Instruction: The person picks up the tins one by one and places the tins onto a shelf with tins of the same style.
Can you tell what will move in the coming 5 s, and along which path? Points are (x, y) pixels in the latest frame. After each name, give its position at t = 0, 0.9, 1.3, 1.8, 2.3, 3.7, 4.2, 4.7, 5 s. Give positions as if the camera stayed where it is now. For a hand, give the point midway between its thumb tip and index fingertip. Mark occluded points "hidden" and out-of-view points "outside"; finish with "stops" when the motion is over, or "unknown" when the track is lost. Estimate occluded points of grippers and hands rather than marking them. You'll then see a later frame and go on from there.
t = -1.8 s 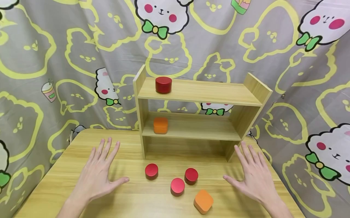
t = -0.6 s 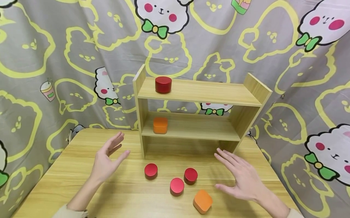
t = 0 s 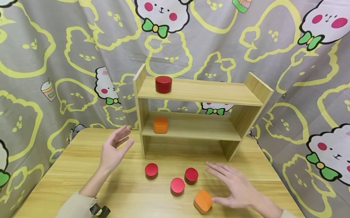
orange square tin: (203, 202) (203, 202) (203, 202) (203, 202) (203, 202) (203, 190) (203, 177) (197, 162) (195, 156)
left hand: (129, 134) (137, 123) (138, 121) stops
right hand: (208, 186) (203, 202) (202, 202) (202, 203) (201, 204) (202, 192) (202, 179) (197, 164) (195, 158)

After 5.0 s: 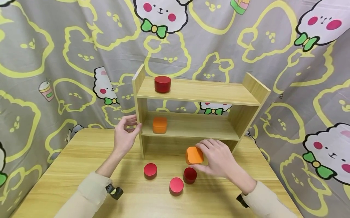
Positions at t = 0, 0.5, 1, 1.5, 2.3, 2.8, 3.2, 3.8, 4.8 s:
orange square tin: (194, 156) (190, 145) (184, 139) (181, 133) (177, 128) stops
right hand: (194, 157) (190, 147) (185, 140) (181, 135) (177, 130) (177, 129) (177, 128) (177, 128) (184, 133)

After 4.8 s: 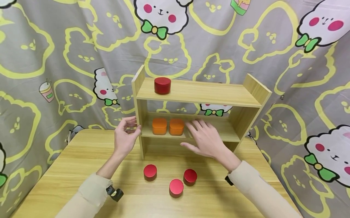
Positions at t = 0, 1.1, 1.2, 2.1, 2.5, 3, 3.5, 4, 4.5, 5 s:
right hand: (184, 134) (185, 160) (185, 163) (187, 176) (187, 181) (187, 180) (188, 179) (189, 180) (191, 183) (191, 180)

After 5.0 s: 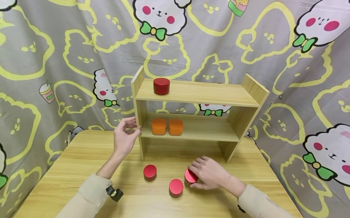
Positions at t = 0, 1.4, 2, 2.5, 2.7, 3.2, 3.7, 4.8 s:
red round tin: (191, 176) (194, 158) (195, 146) (193, 136) (192, 132) (191, 119) (190, 105) (186, 92)
right hand: (190, 179) (193, 160) (194, 147) (192, 137) (191, 132) (190, 119) (188, 106) (184, 92)

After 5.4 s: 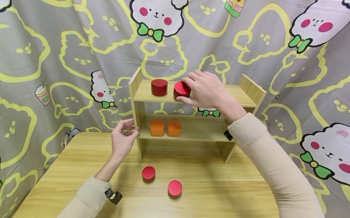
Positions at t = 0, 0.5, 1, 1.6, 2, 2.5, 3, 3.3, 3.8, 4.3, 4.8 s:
right hand: (181, 91) (181, 90) (180, 89) (179, 87) (178, 87) (182, 92) (186, 102) (187, 112) (190, 130) (187, 146) (182, 163)

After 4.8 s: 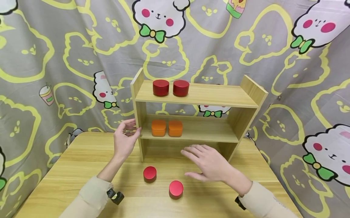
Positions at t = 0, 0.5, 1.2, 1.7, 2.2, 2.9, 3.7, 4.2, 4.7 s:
red round tin: (176, 190) (176, 190) (176, 190) (176, 190) (175, 190) (176, 190) (180, 189) (182, 185) (184, 179)
right hand: (183, 164) (179, 180) (177, 187) (175, 190) (174, 193) (176, 193) (180, 192) (182, 187) (184, 182)

